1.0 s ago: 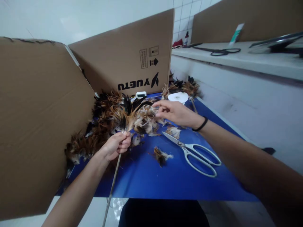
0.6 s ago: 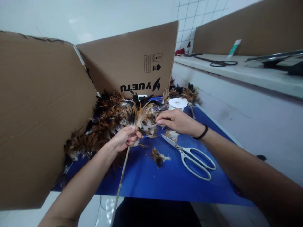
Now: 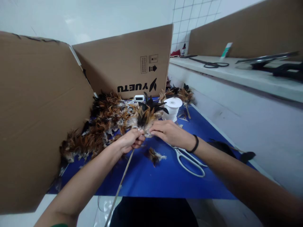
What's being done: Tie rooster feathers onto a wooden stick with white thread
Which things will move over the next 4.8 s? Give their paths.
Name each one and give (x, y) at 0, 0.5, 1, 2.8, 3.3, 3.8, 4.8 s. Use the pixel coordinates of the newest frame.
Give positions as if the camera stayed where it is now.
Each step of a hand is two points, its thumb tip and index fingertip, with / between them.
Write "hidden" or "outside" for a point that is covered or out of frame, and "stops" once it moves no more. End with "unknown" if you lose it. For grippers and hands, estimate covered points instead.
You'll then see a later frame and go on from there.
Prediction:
wooden stick with feather bunch: (141, 131) (134, 132) (109, 133) (135, 156) (124, 140) (125, 141) (128, 139)
white thread strand: (148, 134) (154, 128) (134, 124) (135, 143) (129, 142) (130, 144) (128, 141)
left hand: (147, 131)/(141, 134) (141, 131)/(132, 137) (116, 132)/(108, 139) (128, 163)/(129, 165) (128, 141)/(124, 147) (130, 140)/(127, 147) (129, 146)/(130, 148)
right hand: (151, 132)/(148, 135) (170, 123)/(168, 125) (161, 107)/(159, 109) (129, 137)/(132, 138) (131, 139)/(134, 145) (135, 141)/(132, 145) (130, 141)/(132, 149)

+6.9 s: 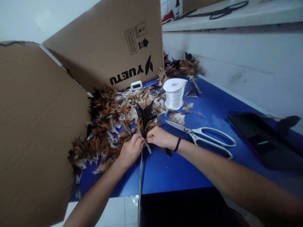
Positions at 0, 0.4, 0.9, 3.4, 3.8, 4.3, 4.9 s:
white thread strand: (147, 146) (145, 144) (145, 144) (148, 136) (148, 140) (146, 140) (145, 142)
large white-handled scissors: (196, 134) (196, 134) (196, 134) (193, 160) (183, 158) (174, 152) (165, 155)
left hand: (143, 143)/(144, 140) (142, 142)/(145, 141) (143, 141)/(145, 142) (143, 142)/(144, 144) stops
right hand: (148, 140)/(152, 144) (146, 141)/(154, 142) (149, 144)/(151, 147) (200, 180)/(184, 155) (185, 169)/(174, 154) (168, 156)/(164, 153) (163, 165)/(161, 157)

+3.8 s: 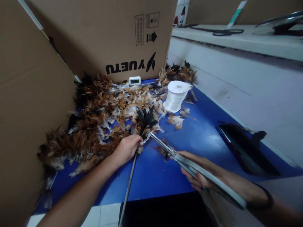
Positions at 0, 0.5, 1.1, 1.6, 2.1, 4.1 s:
white thread strand: (146, 139) (144, 139) (142, 142) (142, 141) (143, 142) (140, 142)
large white-handled scissors: (185, 162) (176, 156) (168, 158) (170, 155) (171, 153) (199, 149)
right hand: (193, 175)/(174, 157) (172, 159)/(165, 155) (168, 170)/(162, 160) (171, 162)/(161, 153) (169, 158)/(164, 156) unknown

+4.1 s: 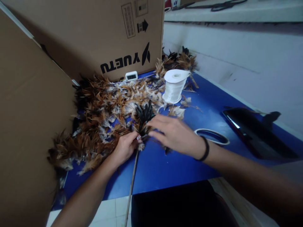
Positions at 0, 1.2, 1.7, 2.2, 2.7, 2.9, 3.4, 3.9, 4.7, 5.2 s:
left hand: (138, 139)/(140, 142) (140, 145)/(144, 145) (141, 148)/(143, 148) (139, 147)/(143, 148) (139, 147)/(144, 148) (139, 147)/(143, 148) (138, 147)/(144, 147) (137, 145)/(144, 143) (132, 141)/(138, 139) (136, 140)/(137, 141)

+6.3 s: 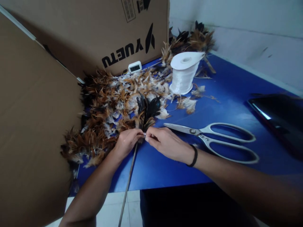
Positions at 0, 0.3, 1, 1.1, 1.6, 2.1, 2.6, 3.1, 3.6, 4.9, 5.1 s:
wooden stick with feather bunch: (141, 136) (140, 136) (140, 136) (140, 137) (142, 136) (142, 134) (143, 134) (143, 135) (143, 134) (109, 116) (112, 120)
white thread strand: (145, 134) (145, 133) (143, 136) (143, 136) (141, 133) (142, 131) (143, 131) (143, 133) (143, 132) (107, 113) (110, 116)
left hand: (142, 136)/(143, 135) (141, 137)/(145, 136) (142, 135)/(137, 135) (143, 135)/(138, 135) (138, 135)/(139, 135) (139, 133)/(141, 132) (138, 133)/(139, 132) (138, 133)/(138, 133) (137, 131)/(134, 130) (102, 112)/(110, 117) (104, 109)/(114, 112)
right hand: (149, 138)/(149, 142) (149, 138)/(144, 132) (149, 136)/(149, 142) (149, 136)/(148, 141) (145, 129)/(138, 130) (146, 129)/(142, 126) (148, 130)/(146, 125) (152, 132)/(148, 127) (153, 132)/(149, 128) (130, 196)/(128, 196) (135, 191)/(133, 192)

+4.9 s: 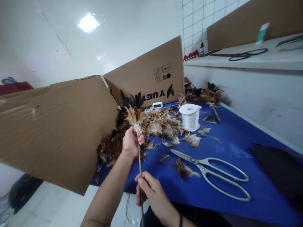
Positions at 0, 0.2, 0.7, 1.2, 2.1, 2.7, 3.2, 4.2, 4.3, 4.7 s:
wooden stick with feather bunch: (138, 130) (138, 132) (138, 135) (133, 137) (108, 144) (91, 156) (87, 158) (124, 147) (128, 148) (135, 152)
white thread strand: (137, 128) (138, 130) (138, 134) (133, 136) (108, 143) (91, 156) (87, 157) (124, 147) (128, 148) (135, 151)
dark brown and white feather tuft: (185, 170) (185, 170) (185, 170) (185, 170) (178, 166) hidden hidden hidden hidden hidden
light brown and white feather tuft: hidden hidden hidden hidden hidden hidden hidden (152, 157) (151, 160) (144, 159)
left hand: (135, 127)/(138, 131) (136, 126)/(140, 129) (138, 128)/(142, 132) (135, 131)/(137, 133) (110, 146)/(115, 142) (89, 158)/(98, 152) (89, 161)/(90, 160) (123, 149)/(125, 144) (128, 150)/(130, 146) (136, 154)/(136, 152)
right hand: (138, 177)/(136, 183) (141, 179)/(139, 184) (144, 181)/(143, 188) (143, 183)/(142, 189) (181, 184)/(174, 170) (142, 145)/(141, 143) (129, 145)/(130, 145) (159, 145)/(154, 146) (155, 157)/(151, 157) (147, 159)/(146, 162)

